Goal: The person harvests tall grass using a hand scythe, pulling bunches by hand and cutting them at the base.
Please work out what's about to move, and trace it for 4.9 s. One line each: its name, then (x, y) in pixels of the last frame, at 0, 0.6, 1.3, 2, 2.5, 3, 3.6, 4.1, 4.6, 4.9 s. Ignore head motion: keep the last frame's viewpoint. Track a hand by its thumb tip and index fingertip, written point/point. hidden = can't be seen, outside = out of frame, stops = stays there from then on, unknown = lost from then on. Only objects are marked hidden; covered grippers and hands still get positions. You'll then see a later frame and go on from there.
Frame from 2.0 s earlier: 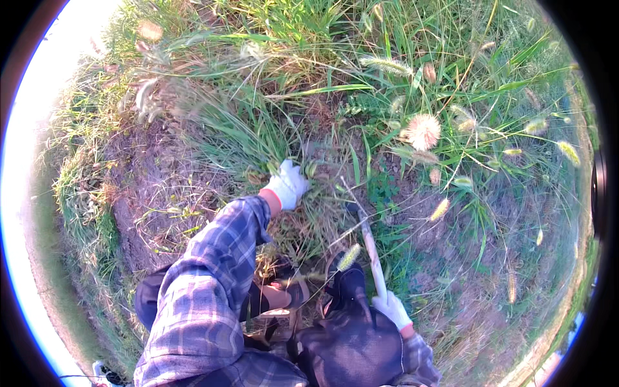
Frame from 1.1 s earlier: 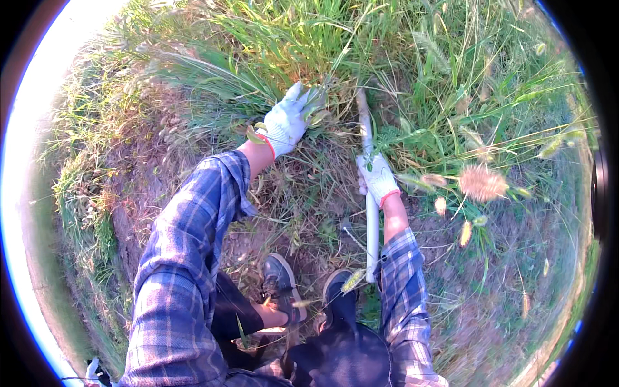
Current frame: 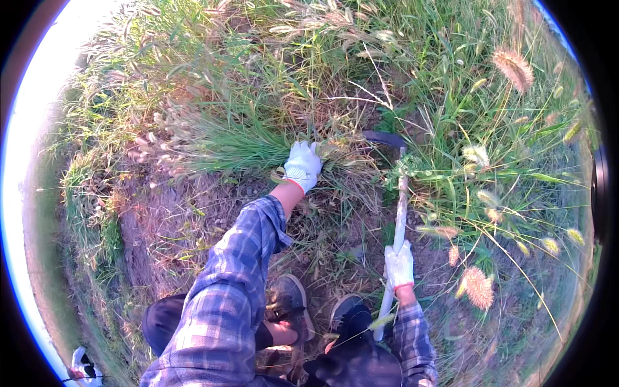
sickle with pale handle: (401, 208) (357, 161) (384, 203) (384, 234) (388, 283) (359, 166) (350, 170) (367, 200) (392, 265) (434, 289)
large bunch of green foxtail grass: (247, 147) (236, 149) (242, 129) (244, 162) (242, 160) (192, 164) (215, 153) (216, 167) (199, 170) (80, 218)
left hand: (317, 153)/(311, 147) (308, 152)/(320, 134) (305, 141)/(305, 135) (308, 176)/(304, 166) (285, 196)/(289, 189) (244, 182)/(257, 167) (269, 161)/(273, 148) (271, 186)/(276, 172) (249, 205)/(262, 184) (117, 226)/(114, 198)
right hand: (388, 245)/(395, 247) (358, 185)/(364, 181) (370, 228)/(377, 226) (378, 272)/(389, 270) (387, 328)/(396, 326) (353, 197)/(364, 197) (343, 200)/(354, 200) (365, 243)/(375, 240) (396, 314)/(404, 307) (409, 332)/(415, 332)

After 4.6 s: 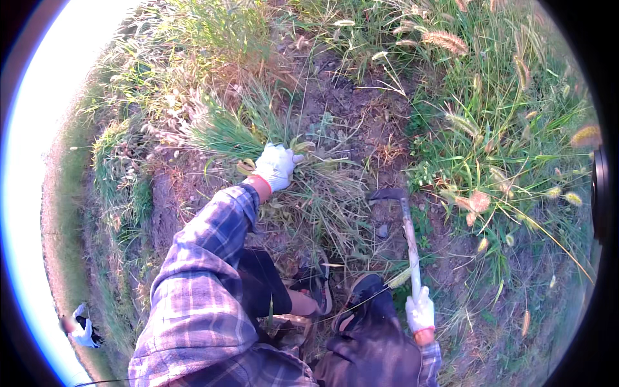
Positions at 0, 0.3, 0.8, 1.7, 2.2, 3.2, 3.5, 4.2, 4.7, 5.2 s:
sickle with pale handle: (412, 250) (450, 278) (394, 194) (275, 219) (310, 200) (284, 209) (246, 229) outside hidden hidden
large bunch of green foxtail grass: (242, 137) (120, 165) (180, 200) (203, 203) (203, 208) (200, 230) (166, 204) (226, 90) (544, 310) hidden
left hand: (285, 175)/(300, 158) (153, 182)/(154, 155) (216, 228)/(221, 212) (241, 224)/(235, 210) (238, 229)/(227, 211) (225, 256)/(217, 241) (216, 241)/(216, 235) (289, 288)/(297, 278) outside unknown
right hand: (411, 299)/(419, 293) (421, 320)/(426, 321) (389, 227)/(401, 226) (300, 254)/(308, 242) (314, 225)/(319, 229) (296, 233)/(308, 227) (261, 248)/(271, 253) outside outside unknown

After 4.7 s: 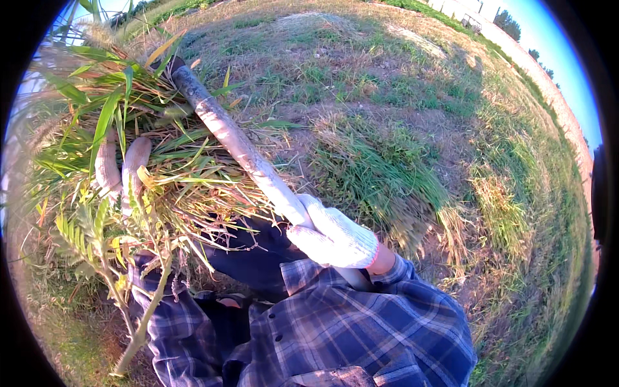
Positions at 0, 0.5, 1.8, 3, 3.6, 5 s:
sickle with pale handle: (247, 155) (481, 180) (394, 137) (334, 172) (323, 90) (165, 300)
large bunch of green foxtail grass: (145, 155) (373, 73) (357, 175) (360, 197) hidden hidden
left hand: (271, 285)/(270, 278) (383, 148)/(379, 140) (331, 128)/(323, 137) (309, 184)/(306, 179) outside (160, 356)/(158, 364)
right hand: (293, 231)/(289, 210) (461, 295)/(449, 252) (391, 183)/(390, 170) (335, 179)/(340, 182) (319, 101)/(326, 108) (156, 279)/(154, 275)

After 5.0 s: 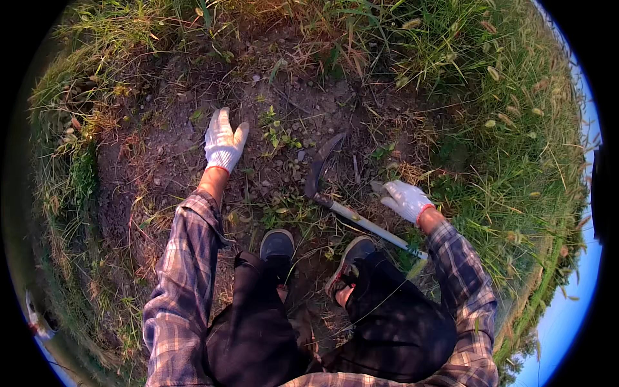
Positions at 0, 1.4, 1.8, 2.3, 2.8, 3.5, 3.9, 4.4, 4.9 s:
thin bunch of grass with reddish dry ends: (340, 48) (332, 35) outside (250, 96) (274, 56) (266, 30) (157, 85) (304, 31) (293, 0)
left hand: (239, 124)/(221, 107) (247, 138)/(233, 121) (245, 134)/(232, 117) (239, 141)/(228, 125) (243, 135)/(231, 118) (242, 136)/(231, 118) (246, 139)/(232, 122) stops
right hand: (381, 199)/(384, 188) (351, 72)/(353, 62) (324, 31)/(321, 31) (253, 136)/(251, 153) (298, 87)/(317, 72) (284, 52)/(288, 55) (183, 114)/(186, 126) (335, 75)/(348, 73) (323, 37)/(331, 33)

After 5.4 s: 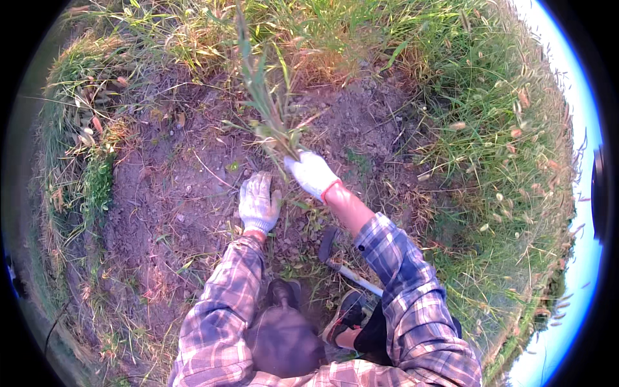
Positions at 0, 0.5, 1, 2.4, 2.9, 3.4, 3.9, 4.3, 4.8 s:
thin bunch of grass with reddish dry ends: (273, 121) (272, 136) (230, 127) (279, 205) (266, 287) (260, 289) (285, 246) (325, 246) (181, 231)
left hand: (272, 193)/(261, 177) (272, 193)/(262, 176) (270, 195)/(261, 178) (252, 204)/(247, 193) (314, 308)/(333, 285) (241, 304)/(242, 289) (280, 275)/(275, 263) (323, 272)/(322, 254) (198, 256)/(194, 250)
right hand: (286, 160)/(286, 161) (307, 165)/(311, 150) (238, 166)/(237, 163) (324, 253)/(325, 233) (322, 306)/(324, 297) (364, 233)/(354, 217) (355, 217)/(345, 221) (364, 246)/(350, 248) (347, 266)/(355, 242)

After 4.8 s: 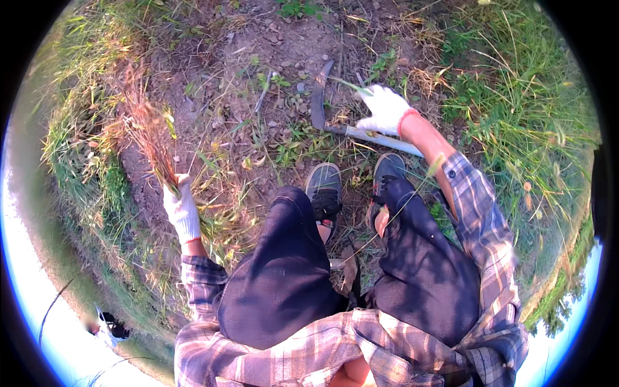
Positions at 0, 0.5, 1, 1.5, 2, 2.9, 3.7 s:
sickle with pale handle: (350, 132) (368, 118) (474, 141) (461, 238) (463, 295) (425, 336) (488, 274)
thin bunch of grass with reddish dry ends: (162, 164) (181, 207) (215, 222) (139, 305) (22, 198) (563, 265) (514, 236)
left hand: (186, 178)/(183, 176) (203, 232)/(195, 230) (225, 242)/(219, 240) (156, 314)/(154, 317) (77, 237)/(63, 226) (522, 291)/(569, 294) (506, 255)/(513, 250)
right hand: (355, 126)/(355, 95) (380, 128)/(379, 112) (476, 155)/(474, 143) (454, 236)/(461, 226) (437, 300)/(438, 300) (405, 328)/(401, 328) (465, 279)/(463, 279)

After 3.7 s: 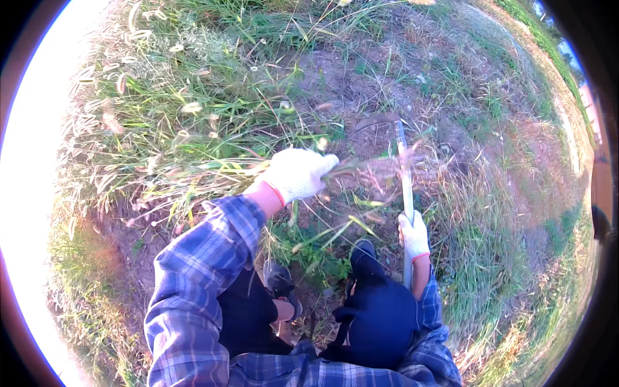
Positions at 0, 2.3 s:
sickle with pale handle: (406, 184) (366, 148)
thin bunch of grass with reddish dry ends: (290, 172) (259, 141)
left hand: (324, 182)/(330, 164) (297, 127)/(302, 114)
right hand: (404, 218)/(406, 219) (366, 178)/(370, 178)

